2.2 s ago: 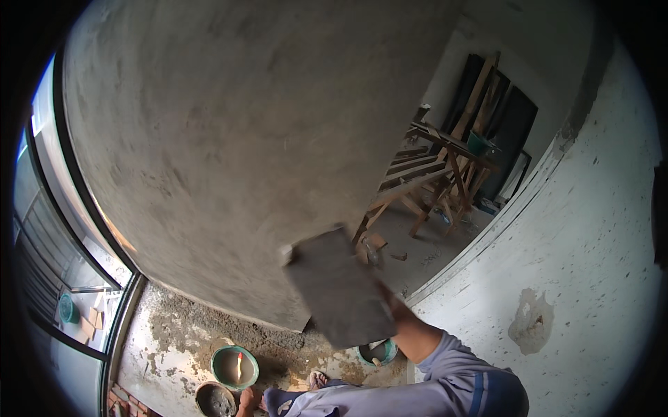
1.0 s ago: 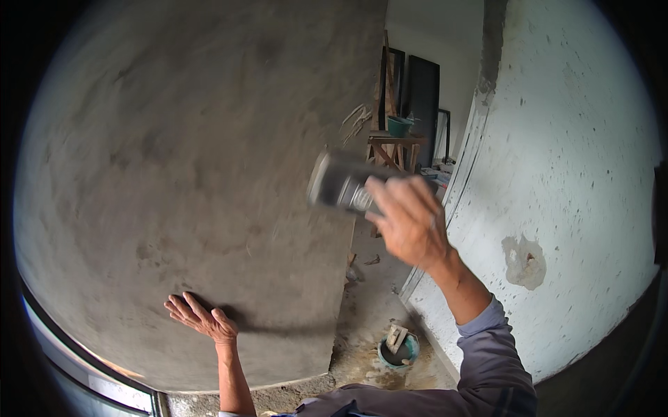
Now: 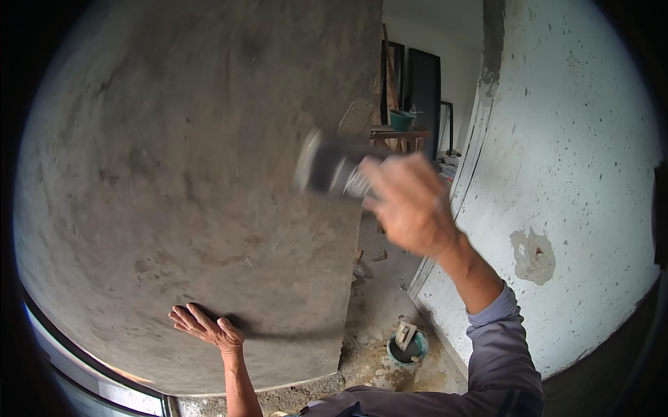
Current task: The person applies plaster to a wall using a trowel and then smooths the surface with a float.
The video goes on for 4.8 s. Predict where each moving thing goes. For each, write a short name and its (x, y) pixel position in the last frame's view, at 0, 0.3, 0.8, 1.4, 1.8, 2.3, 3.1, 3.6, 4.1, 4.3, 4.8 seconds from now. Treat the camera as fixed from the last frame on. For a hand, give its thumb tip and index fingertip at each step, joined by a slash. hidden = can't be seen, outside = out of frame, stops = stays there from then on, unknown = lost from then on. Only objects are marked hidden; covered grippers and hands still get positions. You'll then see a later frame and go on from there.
black plastering float: (347, 173) (398, 147) (398, 139) (385, 118) (363, 165) (390, 61) (379, 81) (392, 116) (389, 108) (344, 211) (340, 224)
right hand: (372, 197)/(364, 165) (410, 173)/(420, 136) (412, 170)/(417, 136) (404, 142)/(408, 106) (380, 191)/(372, 155) (401, 71)/(389, 27) (381, 97)/(390, 46) (401, 144)/(411, 99) (396, 130)/(405, 89) (363, 233)/(352, 208) (353, 250)/(343, 216)

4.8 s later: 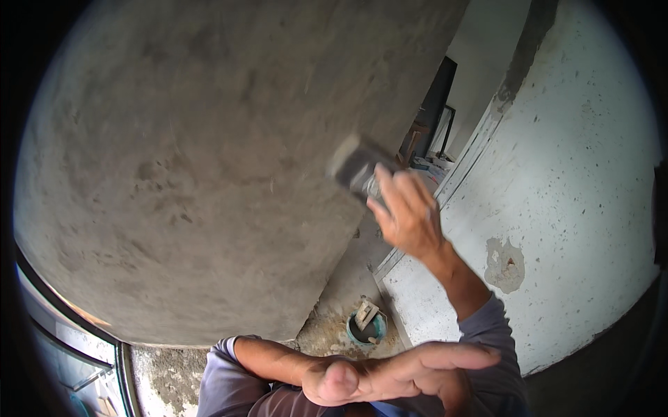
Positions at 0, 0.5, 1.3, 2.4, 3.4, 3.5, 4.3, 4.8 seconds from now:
black plastering float: (369, 175) (413, 126) (381, 170) (409, 296) (428, 70) (414, 96) (313, 368) outside
left hand: (319, 360)/(492, 352) (363, 344)/(519, 354) (377, 392)/(416, 376) (261, 234)/(221, 178) (299, 381)/(295, 376) (295, 394)/(292, 392) (367, 408)/(353, 407) (350, 410)/(341, 415)
right hand: (372, 204)/(377, 167) (411, 144)/(404, 118) (385, 179)/(372, 157) (421, 284)/(421, 273) (444, 45)/(444, 24) (435, 69)/(422, 48) (303, 363)/(301, 366) outside

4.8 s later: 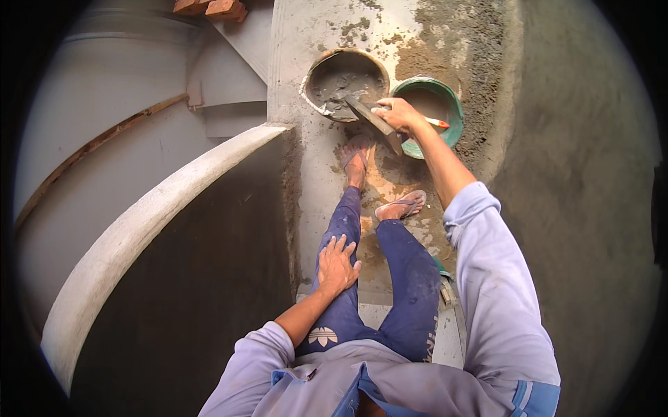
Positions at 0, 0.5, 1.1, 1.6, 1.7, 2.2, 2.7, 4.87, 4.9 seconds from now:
black plastering float: (374, 124) (347, 115) (372, 108) hidden hidden hidden hidden hidden hidden
left hand: (359, 266)/(352, 243) (359, 265)/(352, 243) (345, 248)/(342, 228) (427, 169)/(439, 137) (496, 160)/(514, 122) unknown
right hand: (370, 111)/(375, 105) (343, 106)/(344, 102) (389, 97)/(374, 99) unknown

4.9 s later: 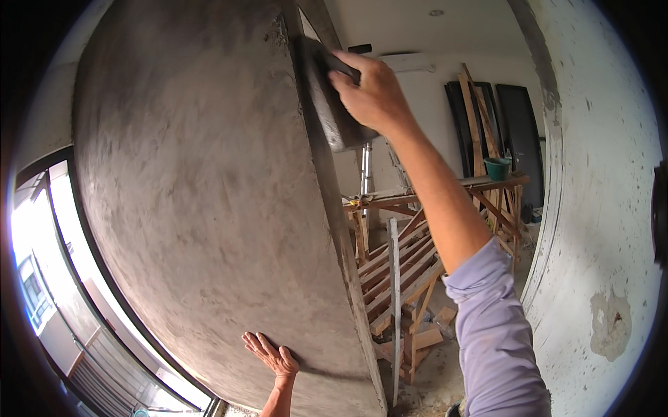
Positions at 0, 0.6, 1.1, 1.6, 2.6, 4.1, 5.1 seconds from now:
black plastering float: (334, 94) (338, 38) (303, 145) (326, 64) (351, 32) (507, 315) outside
right hand: (334, 74)/(337, 56) (343, 15)/outside (328, 145)/(304, 113) (324, 54)/(330, 30) (344, 14)/outside (503, 275)/(509, 249) outside

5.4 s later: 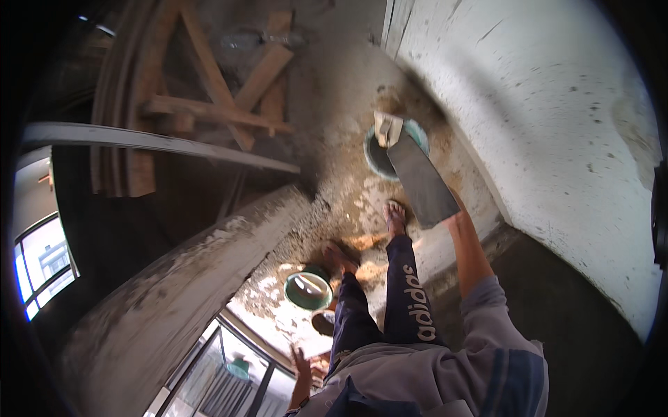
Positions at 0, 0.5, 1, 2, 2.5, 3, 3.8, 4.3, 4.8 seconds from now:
left hand: (306, 352)/(295, 342) (146, 411)/(133, 412) (132, 404)/(113, 400) stops

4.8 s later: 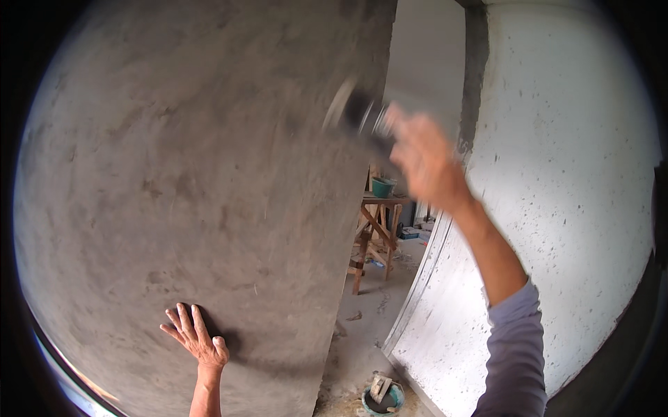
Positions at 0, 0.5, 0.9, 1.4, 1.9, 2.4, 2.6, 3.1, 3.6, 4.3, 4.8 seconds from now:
black plastering float: (371, 123) (375, 65) (411, 68) (408, 90) (397, 163) (386, 84) (359, 190) (407, 77) (398, 104) (383, 126) (373, 262)
right hand: (396, 147)/(386, 116) (395, 87)/(381, 54) (432, 79)/(425, 49) (423, 97)/(427, 57) (407, 159)/(417, 124) (399, 77)/(397, 63) (371, 178)/(371, 159) (415, 75)/(415, 44) (412, 100)/(411, 71) (396, 96)/(390, 73) (381, 264)/(395, 234)

